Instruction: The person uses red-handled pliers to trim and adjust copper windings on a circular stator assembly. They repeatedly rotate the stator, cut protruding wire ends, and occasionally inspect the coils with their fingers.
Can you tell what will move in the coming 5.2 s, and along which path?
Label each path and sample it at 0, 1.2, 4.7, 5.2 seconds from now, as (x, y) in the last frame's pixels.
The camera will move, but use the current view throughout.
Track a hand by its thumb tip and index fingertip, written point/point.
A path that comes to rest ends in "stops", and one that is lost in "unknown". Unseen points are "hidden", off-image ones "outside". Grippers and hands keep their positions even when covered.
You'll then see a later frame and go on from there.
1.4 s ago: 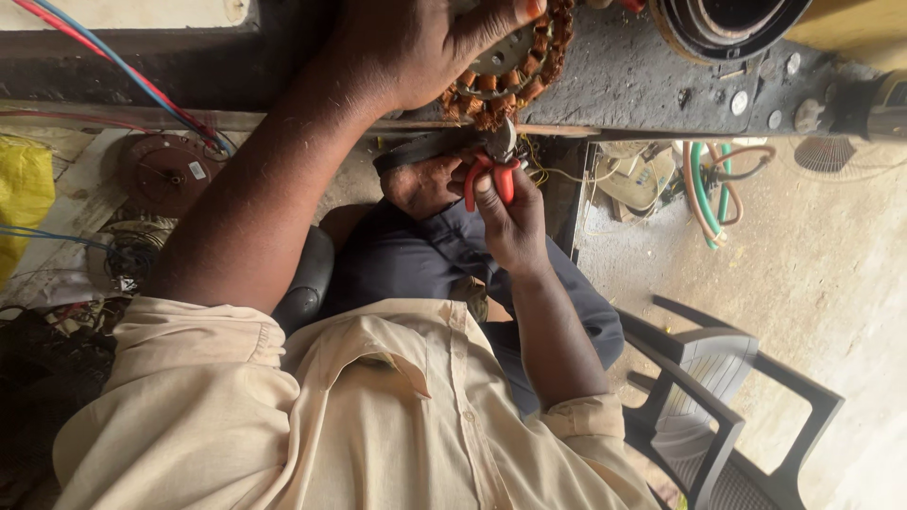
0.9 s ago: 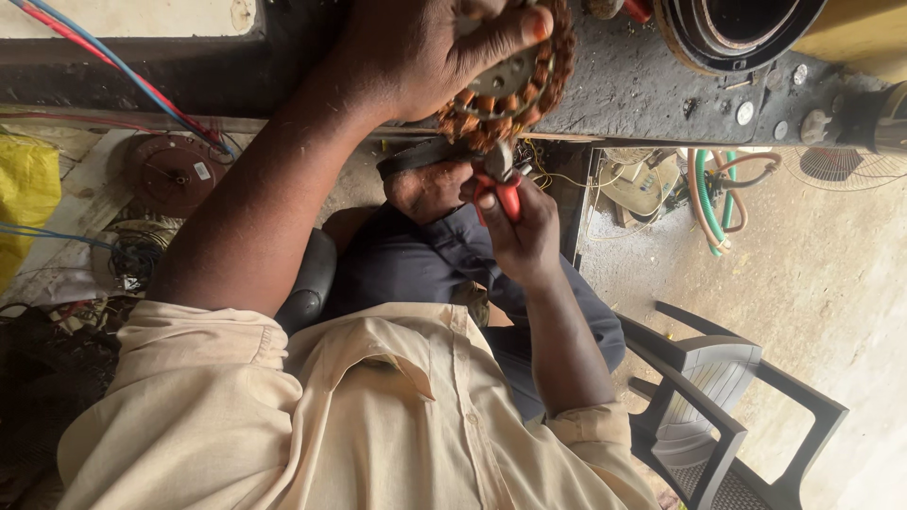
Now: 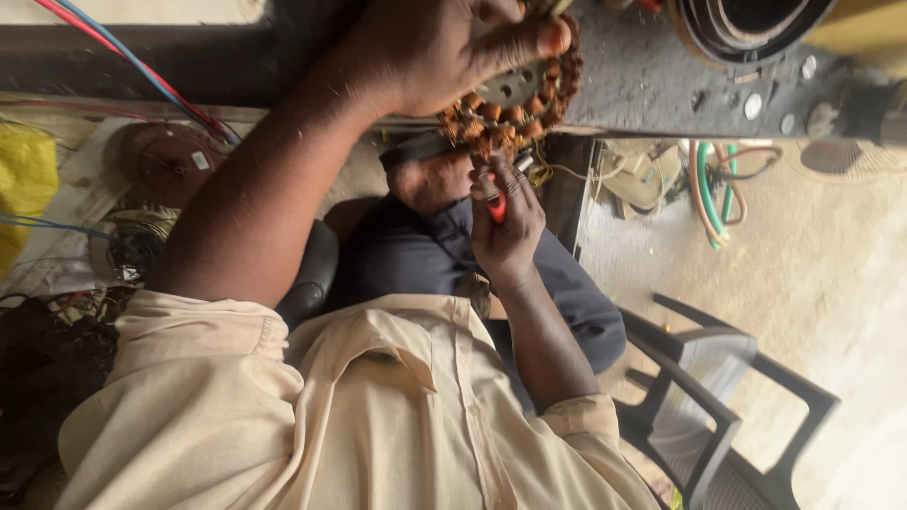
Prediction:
red-handled cutting pliers: (495, 198) (510, 167) hidden hidden
right hand: (478, 187)/(490, 163) (513, 164)/(531, 125) (626, 403)/(654, 380) (540, 216)/(546, 189)

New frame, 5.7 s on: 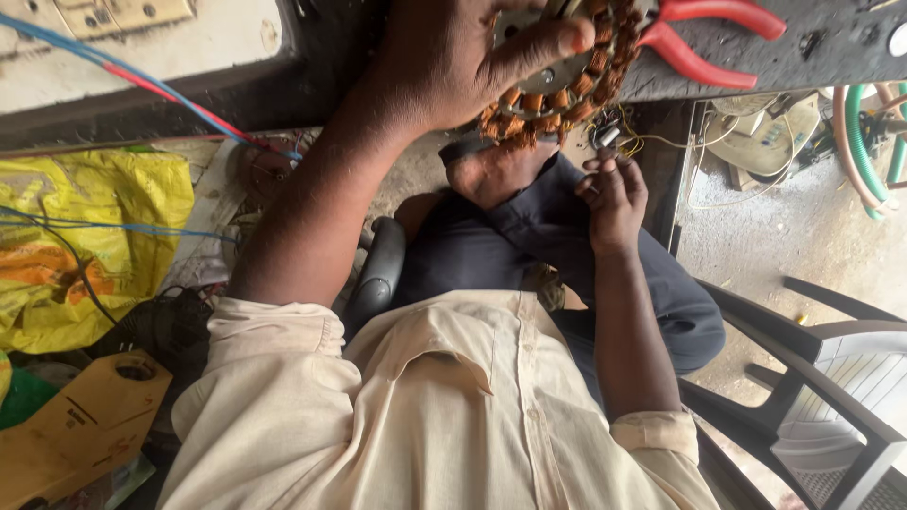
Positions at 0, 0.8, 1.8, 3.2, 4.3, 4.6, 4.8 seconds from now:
right hand: (607, 165)/(601, 159) (569, 175)/(572, 168) (563, 189)/(578, 169) (544, 159)/(532, 136) (536, 174)/(537, 131) (616, 159)/(635, 155) (673, 102)/(740, 37)

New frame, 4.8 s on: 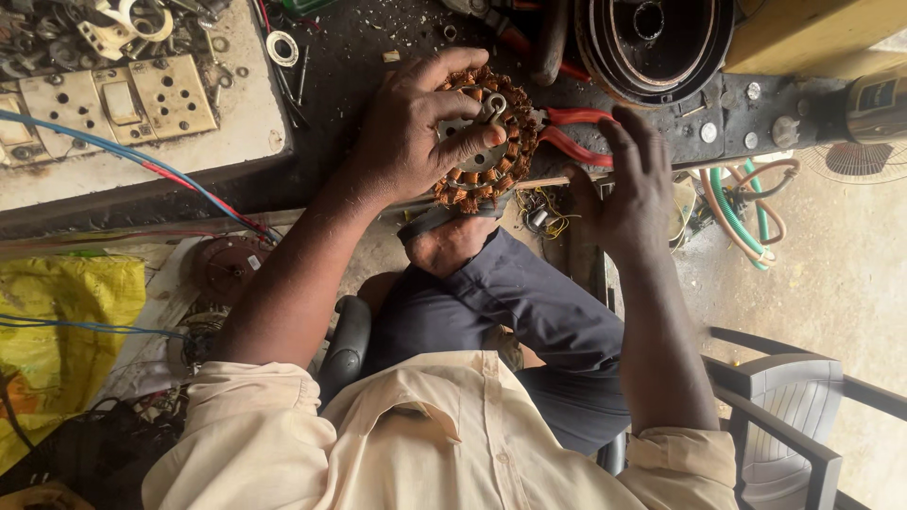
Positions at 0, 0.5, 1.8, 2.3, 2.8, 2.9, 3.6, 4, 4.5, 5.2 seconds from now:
red-handled cutting pliers: (564, 132) (567, 140) (509, 274) (503, 260) (503, 255) (504, 252) (506, 252) (509, 250) (516, 248) (528, 243)
right hand: (572, 167)/(605, 120) (558, 178)/(592, 118) (516, 305)/(502, 284) (504, 296)/(503, 267) (506, 289)/(503, 260) (506, 287)/(504, 258) (509, 285)/(505, 248) (514, 284)/(512, 256) (522, 280)/(515, 263) (543, 257)/(531, 248)

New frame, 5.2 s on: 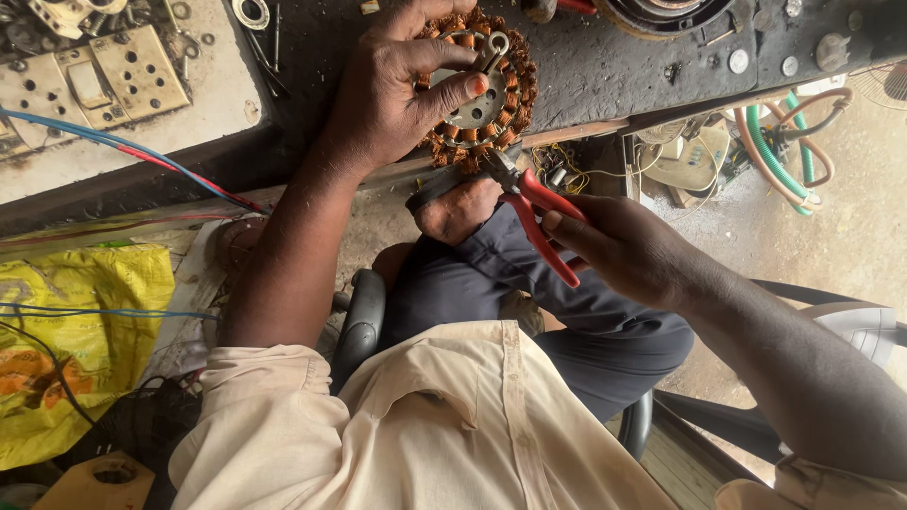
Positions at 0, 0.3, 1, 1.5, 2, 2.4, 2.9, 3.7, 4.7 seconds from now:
red-handled cutting pliers: (530, 203) (529, 209) (504, 209) (508, 219) (519, 217) (519, 217) (499, 218) stops
left hand: (487, 91)/(476, 63) (484, 92)/(472, 63) (482, 94)/(469, 69) (485, 96)/(474, 69) (495, 109)/(488, 74) (492, 108)/(487, 72) (486, 120)/(484, 64) (480, 98)/(471, 76) (482, 93)/(470, 70)
right hand: (547, 218)/(537, 210) (549, 219)/(530, 222) (490, 247)/(484, 209) (521, 254)/(498, 233) (543, 238)/(520, 227) (535, 239)/(512, 232) (490, 257)/(477, 235) (486, 239)/(478, 208) (505, 237)/(486, 225)

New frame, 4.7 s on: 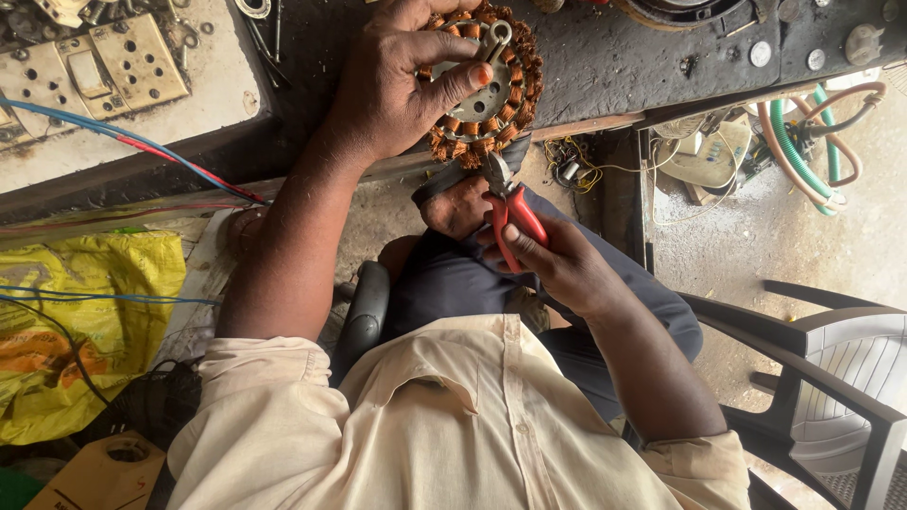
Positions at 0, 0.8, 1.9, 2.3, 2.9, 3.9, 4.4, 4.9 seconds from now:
copper-wound circular stator: (475, 85) (469, 85) (503, 197) (473, 109) (461, 106) (465, 97) (464, 100) (459, 94)
red-handled cutting pliers: (509, 207) (499, 201) (501, 275) (508, 270) (498, 220) (508, 202) (496, 208) (492, 200)
left hand: (490, 83)/(478, 58) (520, 71)/outside (564, 61)/(548, 130) (539, 18)/outside (536, 53)/(470, 33) (554, 89)/(482, 18) (545, 77)/(481, 24) (530, 29)/(468, 26)
right hand: (509, 231)/(491, 219) (485, 234)/(476, 215) (501, 283)/(501, 242) (498, 303)/(487, 272) (494, 251)/(491, 219) (509, 227)/(501, 218) (479, 244)/(479, 235) (471, 221)/(473, 195)

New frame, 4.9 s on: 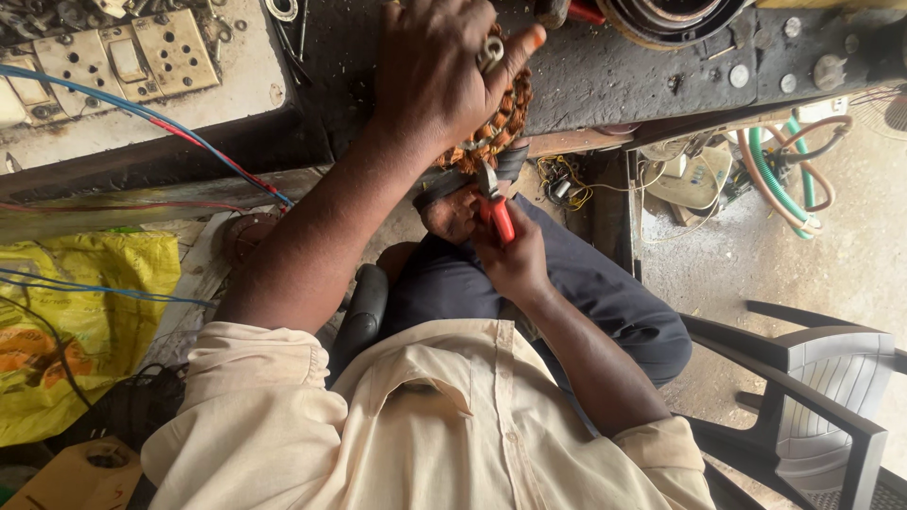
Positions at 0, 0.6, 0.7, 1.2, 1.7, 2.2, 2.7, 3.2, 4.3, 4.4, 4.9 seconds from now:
copper-wound circular stator: (471, 102) (467, 103) (467, 105) (467, 109) (468, 97) (475, 109) (480, 102) (473, 98) (489, 108) stops
red-handled cutting pliers: (496, 207) (486, 193) (490, 193) (616, 249) (604, 258) (598, 254) (587, 238) (590, 238) (588, 233) stops
left hand: (539, 42)/(480, 40) (525, 26)/(466, 32) (525, 26)/(467, 32) (528, 39)/(478, 35) (528, 32)/(470, 38) (535, 41)/(485, 39) (542, 44)/(492, 28) (536, 33)/(487, 33) (567, 64)/(524, 48) (567, 67)/(524, 52) (562, 70)/(525, 45)
right hand: (475, 227)/(478, 202) (477, 207)/(498, 161) (484, 212)/(503, 164) (610, 246)/(603, 239) (593, 257)/(587, 251) (583, 255)/(575, 249) (577, 239)/(569, 233) (575, 240)/(569, 234) (570, 239)/(565, 234) (570, 239)/(566, 234) (580, 234)/(574, 224)

